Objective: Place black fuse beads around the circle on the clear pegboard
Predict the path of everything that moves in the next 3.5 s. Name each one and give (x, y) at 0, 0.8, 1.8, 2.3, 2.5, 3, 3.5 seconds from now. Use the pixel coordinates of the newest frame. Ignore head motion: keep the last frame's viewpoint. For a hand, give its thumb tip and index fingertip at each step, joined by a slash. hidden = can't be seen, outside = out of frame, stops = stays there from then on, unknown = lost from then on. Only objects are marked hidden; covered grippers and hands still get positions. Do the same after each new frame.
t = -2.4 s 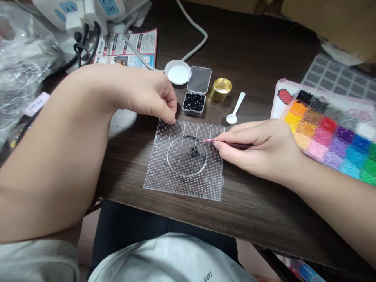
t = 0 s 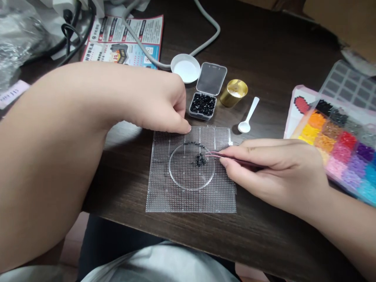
pink metal tweezers: (235, 160) (237, 155) (236, 153) stops
left hand: (180, 127)/(162, 131) (179, 126)/(160, 131) (182, 129)/(166, 134) (179, 127)/(164, 134) (180, 129)/(167, 138) stops
right hand: (224, 155)/(214, 164) (227, 148)/(220, 166) (224, 147)/(216, 161) (224, 146)/(214, 158) (223, 144)/(214, 160) (225, 146)/(216, 161) (225, 148)/(214, 157)

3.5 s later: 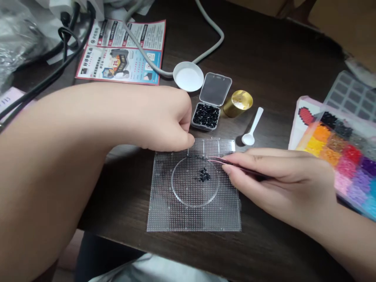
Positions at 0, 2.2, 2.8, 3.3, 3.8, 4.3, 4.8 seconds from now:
pink metal tweezers: (238, 167) (236, 166) (231, 165) (229, 166) (231, 163) (230, 162) (235, 162)
left hand: (178, 139)/(167, 149) (184, 144)/(166, 144) (185, 140)/(166, 153) (180, 139)/(168, 146) (181, 142)/(170, 147) (183, 138)/(173, 144) (185, 139)/(169, 145)
right hand: (229, 161)/(217, 170) (226, 164)/(219, 180) (223, 163)/(212, 173) (222, 164)/(213, 178) (222, 162)/(214, 178) (223, 161)/(216, 179) (221, 160)/(209, 166)

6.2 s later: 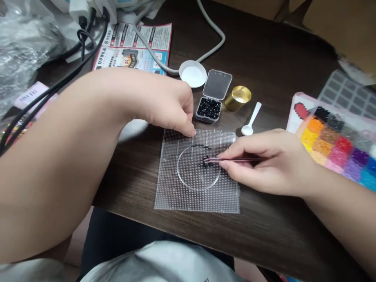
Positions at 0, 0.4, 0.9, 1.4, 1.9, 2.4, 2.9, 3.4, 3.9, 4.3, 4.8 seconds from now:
pink metal tweezers: (234, 160) (232, 159) (235, 155) (233, 148) (233, 148) (234, 144) (236, 139) (236, 143) (232, 157) (233, 156) (235, 155)
left hand: (188, 134)/(176, 137) (186, 132)/(173, 136) (188, 134)/(173, 135) (186, 133)/(174, 137) (188, 132)/(175, 135) (187, 136)/(174, 137) (188, 137)/(172, 141) (186, 135)/(170, 140) (186, 140)/(168, 140) stops
right hand: (217, 164)/(219, 172) (219, 159)/(221, 172) (219, 155)/(220, 167) (223, 147)/(221, 159) (222, 148)/(219, 158) (219, 145)/(215, 149) (218, 141)/(214, 137) (223, 141)/(212, 143) (221, 156)/(213, 165) (222, 156)/(213, 166) (221, 159)/(210, 165)

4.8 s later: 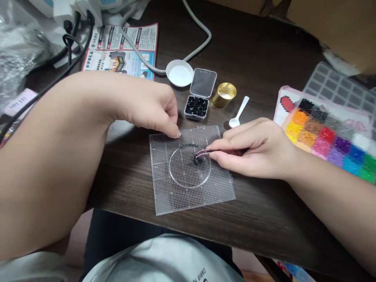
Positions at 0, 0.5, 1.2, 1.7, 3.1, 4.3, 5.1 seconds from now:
pink metal tweezers: (222, 151) (221, 149) (221, 151) (223, 142) (220, 146) (221, 154) (220, 155)
left hand: (173, 134)/(158, 137) (176, 134)/(161, 138) (176, 137)/(159, 139) (176, 135)/(161, 139) (181, 135)/(164, 138) stops
right hand: (210, 155)/(199, 162) (210, 151)/(199, 161) (211, 152)/(199, 160) (209, 144)/(201, 149) (206, 147)/(197, 150) (209, 158)/(204, 165) (210, 157)/(205, 167)

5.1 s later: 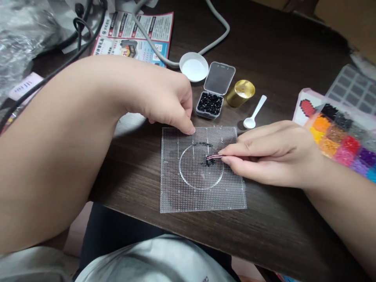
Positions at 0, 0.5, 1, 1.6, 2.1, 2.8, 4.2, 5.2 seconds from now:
pink metal tweezers: (233, 157) (233, 157) (234, 156) (226, 144) (225, 145) (231, 144) (234, 148) (223, 148)
left hand: (190, 132)/(173, 131) (190, 133)/(172, 132) (189, 137)/(172, 132) (191, 136)/(173, 133) (190, 132)/(170, 131) (190, 134)/(173, 132) (190, 139)/(170, 131) (193, 133)/(176, 131)
right hand: (220, 158)/(214, 168) (219, 158)/(213, 167) (220, 160)/(212, 168) (213, 144)/(203, 151) (212, 143)/(204, 150) (213, 147)/(204, 150) (218, 150)/(208, 158) (210, 147)/(201, 158)

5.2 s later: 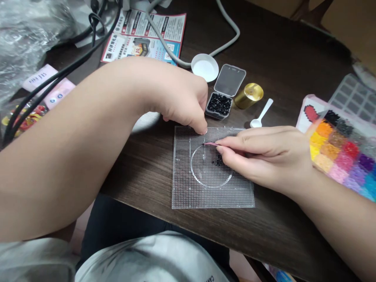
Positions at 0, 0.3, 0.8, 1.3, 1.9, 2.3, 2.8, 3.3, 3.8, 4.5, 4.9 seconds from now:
pink metal tweezers: (232, 147) (232, 148) (239, 145) (244, 141) (239, 155) (240, 155) (242, 153) (237, 144) (235, 146) stops
right hand: (218, 146)/(209, 156) (218, 146)/(208, 157) (224, 143)/(211, 148) (227, 141)/(218, 143) (228, 157)/(221, 165) (228, 158)/(218, 166) (228, 156)/(220, 163) (223, 144)/(212, 154) (221, 145)/(213, 156) (220, 146)/(212, 154) (221, 144)/(213, 151)

